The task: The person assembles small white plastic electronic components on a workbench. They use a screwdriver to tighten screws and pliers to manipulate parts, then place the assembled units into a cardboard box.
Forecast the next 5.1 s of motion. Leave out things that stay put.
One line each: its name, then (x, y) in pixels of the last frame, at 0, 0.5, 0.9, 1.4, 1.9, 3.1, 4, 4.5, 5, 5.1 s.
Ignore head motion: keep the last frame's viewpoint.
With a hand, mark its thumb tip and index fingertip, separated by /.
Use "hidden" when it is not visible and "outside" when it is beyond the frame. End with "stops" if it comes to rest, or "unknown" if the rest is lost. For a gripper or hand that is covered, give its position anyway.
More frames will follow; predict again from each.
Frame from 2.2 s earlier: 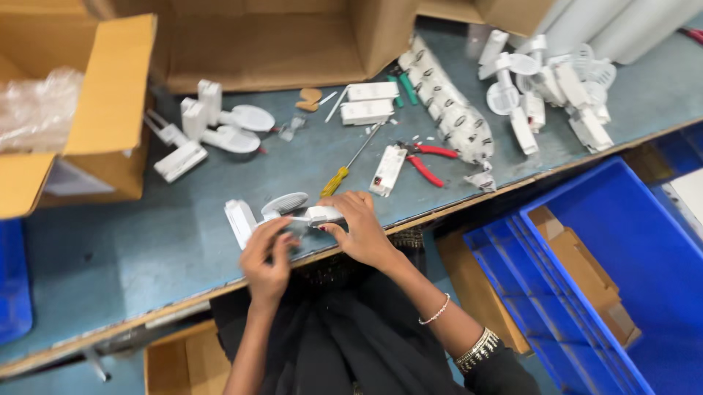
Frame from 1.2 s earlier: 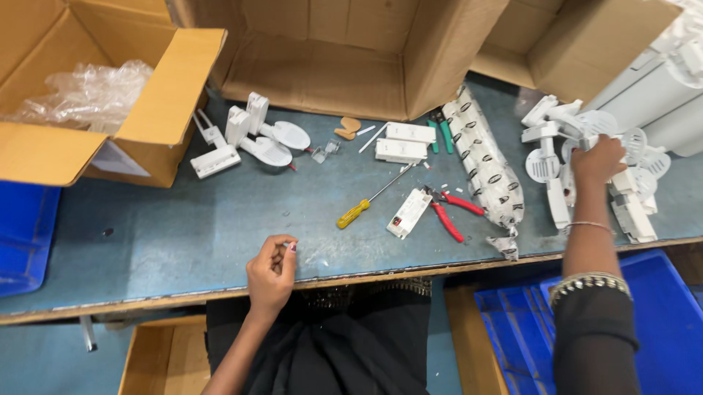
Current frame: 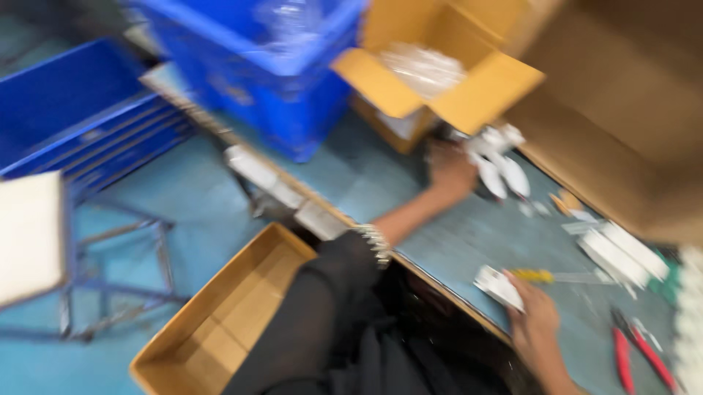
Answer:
white rectangular LED driver: (502, 290) (520, 282) (497, 296) (506, 298) (496, 291) stops
white track adapter with round vented plate: (442, 148) (438, 160) (459, 240) (461, 244) (456, 223) (454, 210) (451, 218) stops
left hand: (466, 167)/(454, 146) (453, 171)/(441, 153) (461, 259)/(464, 231) (453, 261)/(463, 250) (463, 241)/(461, 221) (462, 228)/(455, 217) (467, 250)/(473, 244) (462, 250)/(469, 247) (466, 256)/(465, 246) (466, 256)/(465, 246)
right hand: (508, 307)/(506, 276) (531, 280)/(538, 260) (494, 266)/(495, 245) (488, 265)/(491, 257) (486, 254)/(485, 251) (476, 247)/(476, 250) (477, 251)/(477, 253) (480, 256)/(481, 260) stops

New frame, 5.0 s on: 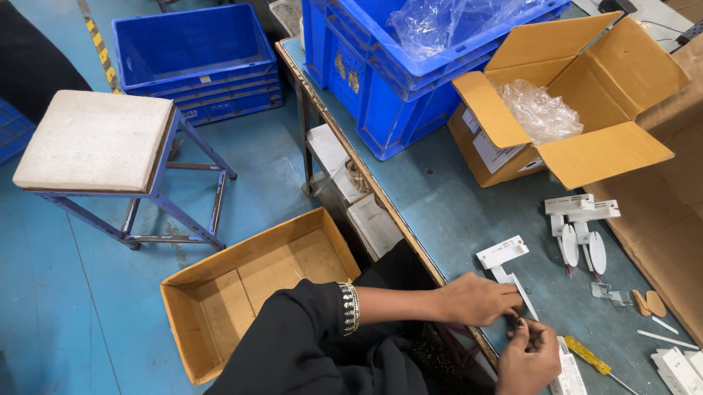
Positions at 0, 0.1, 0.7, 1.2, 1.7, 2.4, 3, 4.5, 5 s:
right hand: (521, 322)/(522, 324) (522, 323)/(523, 325) (528, 321)/(527, 320) (524, 303)/(517, 304) (530, 314)/(529, 316) (508, 316)/(511, 318) (527, 318)/(524, 313) stops

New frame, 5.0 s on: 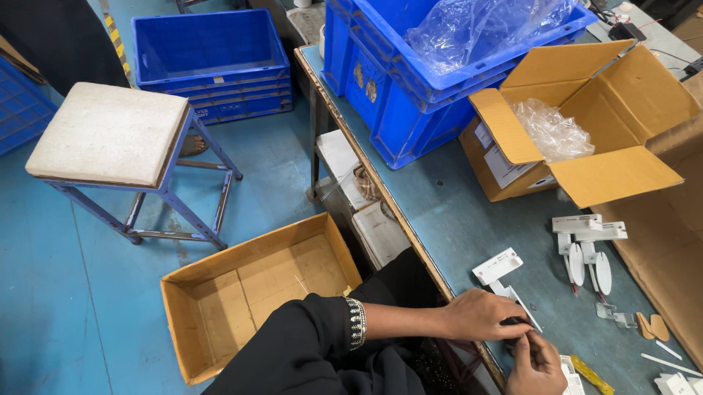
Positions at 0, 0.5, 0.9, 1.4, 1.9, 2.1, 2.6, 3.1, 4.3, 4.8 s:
white rectangular LED driver: (571, 379) (571, 379) (571, 379) (571, 379) (557, 383) (531, 374) stops
white track adapter with round vented plate: (503, 286) (503, 292) (493, 299) (489, 298) (490, 296) (490, 297) (490, 300) (489, 303) (494, 305) (502, 306)
yellow-handled screwdriver: (609, 390) (609, 390) (609, 390) (609, 390) (609, 390) (609, 390) outside outside outside outside
left hand: (526, 334)/(521, 320) (522, 336)/(519, 325) (507, 341)/(512, 331) (501, 334)/(512, 329) (495, 332)/(506, 329) (494, 334)/(507, 330) (494, 341)/(501, 337) (493, 346)/(504, 340) (493, 349)/(500, 346) (508, 353)/(516, 352)
right hand: (523, 336)/(525, 333) (519, 338)/(523, 341) (507, 348)/(508, 347) (507, 342)/(507, 343) (518, 378)/(544, 367) (529, 380)/(536, 360) outside outside outside unknown

